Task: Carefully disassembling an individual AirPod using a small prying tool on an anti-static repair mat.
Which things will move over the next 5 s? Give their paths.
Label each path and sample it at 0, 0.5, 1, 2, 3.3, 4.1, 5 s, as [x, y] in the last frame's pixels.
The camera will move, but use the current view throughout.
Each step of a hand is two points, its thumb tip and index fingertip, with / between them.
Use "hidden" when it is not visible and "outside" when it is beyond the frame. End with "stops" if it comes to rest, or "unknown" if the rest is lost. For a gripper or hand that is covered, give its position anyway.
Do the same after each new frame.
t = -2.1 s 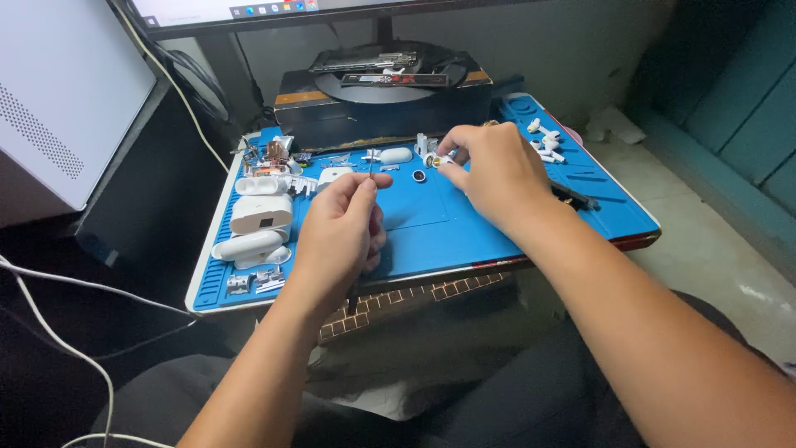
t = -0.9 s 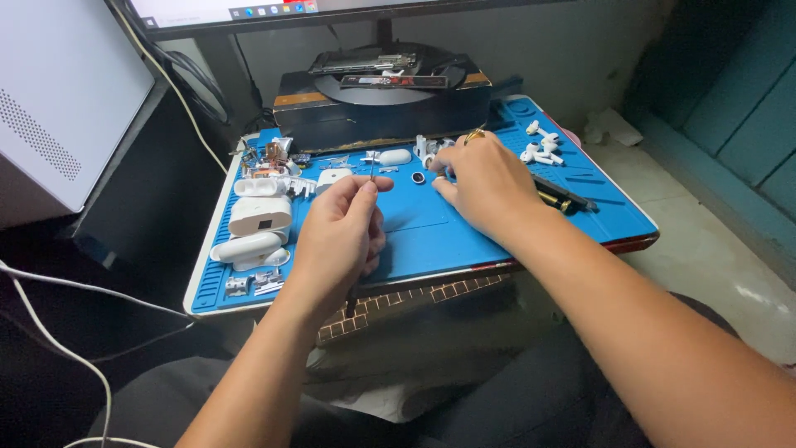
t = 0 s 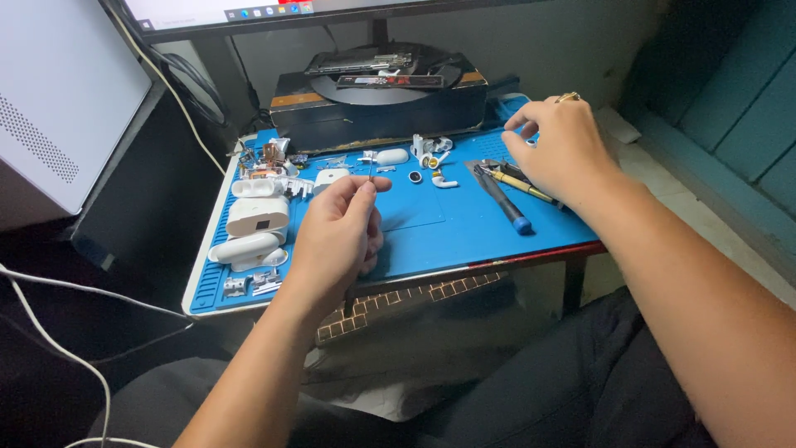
right hand: [513, 133]/[511, 127] [520, 133]/[519, 126] [518, 130]/[517, 123] [521, 147]/[517, 137] [545, 139]/[539, 127] stops

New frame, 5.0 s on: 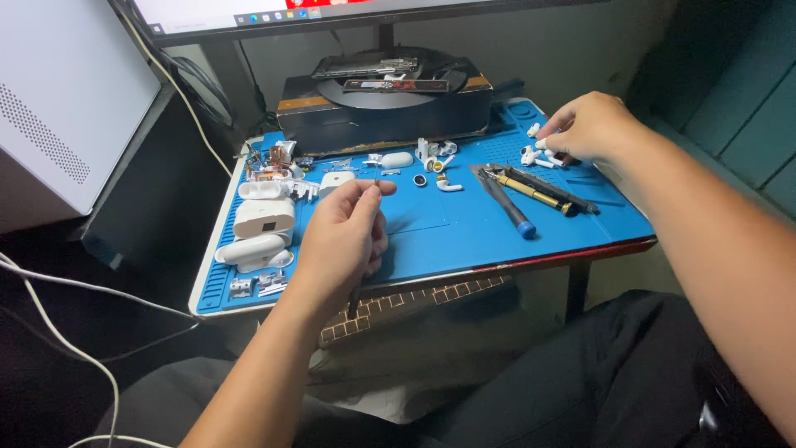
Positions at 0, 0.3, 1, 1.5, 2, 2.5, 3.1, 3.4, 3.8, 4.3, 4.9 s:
thin metal prying knife: [363, 246] [363, 247] [363, 246] [367, 213] [369, 215] [365, 204] [361, 221] [365, 222] [370, 206] [363, 220] [366, 220]
white AirPod earbud: [542, 143] [538, 140] [488, 145] [442, 150] [420, 185] [418, 180] [416, 184] [420, 187] [420, 176] stops
left hand: [374, 189]/[398, 189] [374, 189]/[397, 189] [376, 190]/[398, 188] [397, 176]/[404, 179] [413, 182]/[411, 193] [404, 176]/[409, 167] [415, 186]/[408, 180] [418, 184]/[408, 184] [423, 175]/[422, 162] [389, 191]/[404, 183] [396, 201]/[405, 190]
right hand: [550, 147]/[544, 135] [544, 144]/[541, 133] [558, 100]/[566, 101] [443, 147]/[447, 139] [412, 200]/[422, 178] [408, 198]/[411, 169] [412, 198]/[415, 173] [409, 204]/[412, 178] [415, 179]/[417, 173] [419, 186]/[421, 169] [416, 191]/[419, 172]

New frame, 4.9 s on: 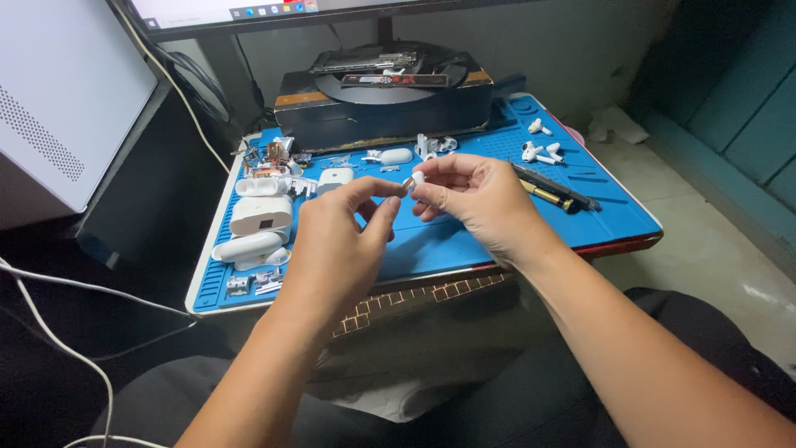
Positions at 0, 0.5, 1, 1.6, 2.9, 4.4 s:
thin metal prying knife: [362, 220] [357, 224] [349, 229] [344, 234] [335, 246] [355, 232]
white AirPod earbud: [417, 179] [415, 189] [411, 197] [407, 203] [402, 214] [415, 192]
left hand: [392, 201]/[402, 190] [388, 205]/[398, 200] [383, 207]/[391, 209] [380, 206]/[389, 219] [391, 229]/[389, 249] [401, 182]/[400, 190]
right hand: [413, 191]/[416, 172] [410, 199]/[411, 181] [410, 211]/[409, 192] [407, 220]/[404, 200] [405, 222]/[417, 215] [409, 207]/[406, 180]

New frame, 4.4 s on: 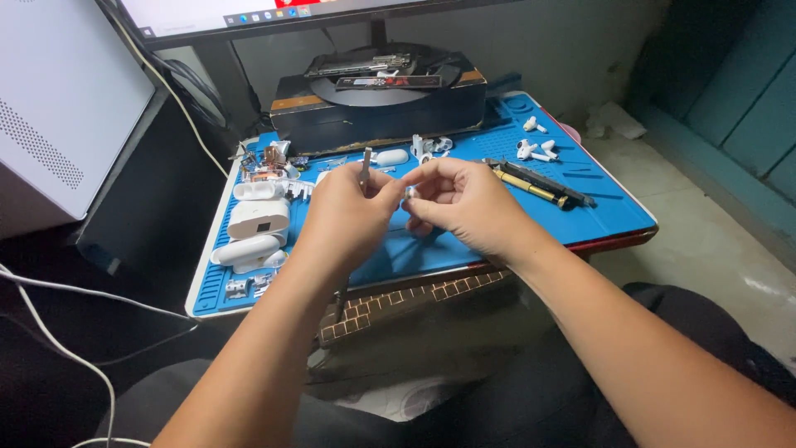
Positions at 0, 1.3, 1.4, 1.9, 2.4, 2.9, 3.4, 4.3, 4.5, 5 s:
thin metal prying knife: [352, 233] [354, 210] [355, 209] [352, 220] [353, 238] [354, 243] [363, 247] [360, 240] [360, 238] [322, 202]
left hand: [397, 181]/[396, 190] [413, 187]/[409, 179] [418, 185]/[408, 180] [412, 180]/[403, 179] [396, 182]/[395, 178] [413, 184]/[402, 189] [417, 181]/[406, 191] [401, 201]/[402, 194] [405, 194]/[403, 193] [301, 131]/[325, 115]
right hand: [405, 206]/[402, 180] [411, 172]/[398, 191] [414, 169]/[401, 193] [414, 174]/[405, 182] [421, 167]/[406, 181] [413, 176]/[406, 187] [433, 189]/[429, 180] [444, 198]/[439, 196] [442, 196]/[439, 194] [586, 122]/[601, 133]

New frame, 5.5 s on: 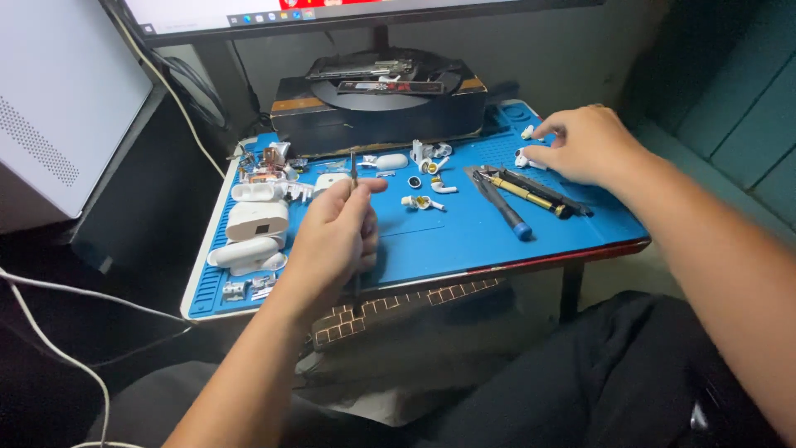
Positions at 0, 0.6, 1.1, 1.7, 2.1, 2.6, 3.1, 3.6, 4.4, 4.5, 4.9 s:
thin metal prying knife: [356, 231] [356, 234] [352, 243] [346, 241] [348, 239] [346, 242] [346, 243] [347, 244] [343, 248] stops
white AirPod earbud: [521, 158] [468, 180] [405, 205] [398, 208] [402, 204] [397, 207] stops
left hand: [364, 185]/[388, 184] [365, 184]/[390, 188] [405, 196]/[403, 220] [405, 215]/[391, 198] [407, 199]/[393, 207] [400, 212]/[392, 193] [403, 206]/[393, 198] [392, 203]/[392, 204] [376, 222]/[384, 218] stops
right hand: [526, 148]/[539, 132] [516, 113]/[517, 108] [395, 221]/[383, 196] [403, 213]/[398, 201] [398, 211]/[388, 197] [402, 201]/[392, 201] [401, 208]/[395, 203] [397, 211]/[387, 203] [392, 212]/[387, 210] stops

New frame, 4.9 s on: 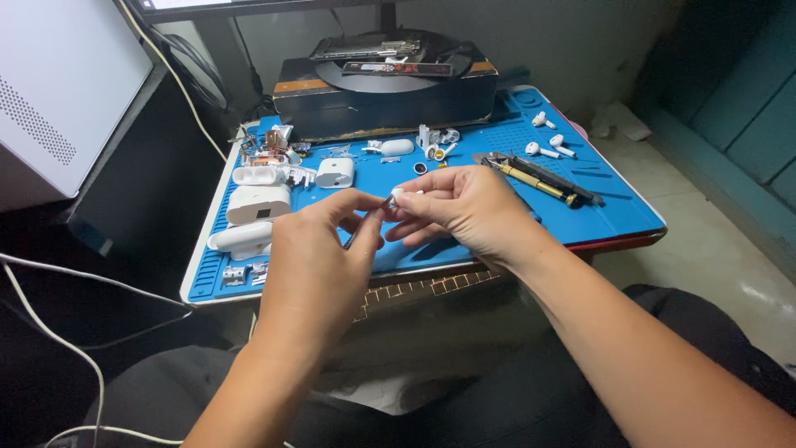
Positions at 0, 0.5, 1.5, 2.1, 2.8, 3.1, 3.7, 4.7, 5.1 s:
thin metal prying knife: [342, 236] [333, 240] [317, 253] [330, 242] [330, 240] [331, 239] [327, 221] [333, 240] [336, 245]
left hand: [377, 214]/[390, 206] [370, 217]/[381, 215] [365, 221]/[372, 234] [369, 212]/[380, 223] [372, 212]/[383, 221] [370, 213]/[379, 223] [368, 203]/[370, 211] [357, 195]/[386, 210] [377, 212]/[386, 209]
right hand: [393, 200]/[390, 198] [400, 196]/[390, 204] [404, 198]/[392, 209] [407, 201]/[396, 207] [407, 200]/[396, 206] [408, 199]/[395, 205] [413, 192]/[400, 190] [397, 193]/[406, 208] [397, 214]/[410, 219]

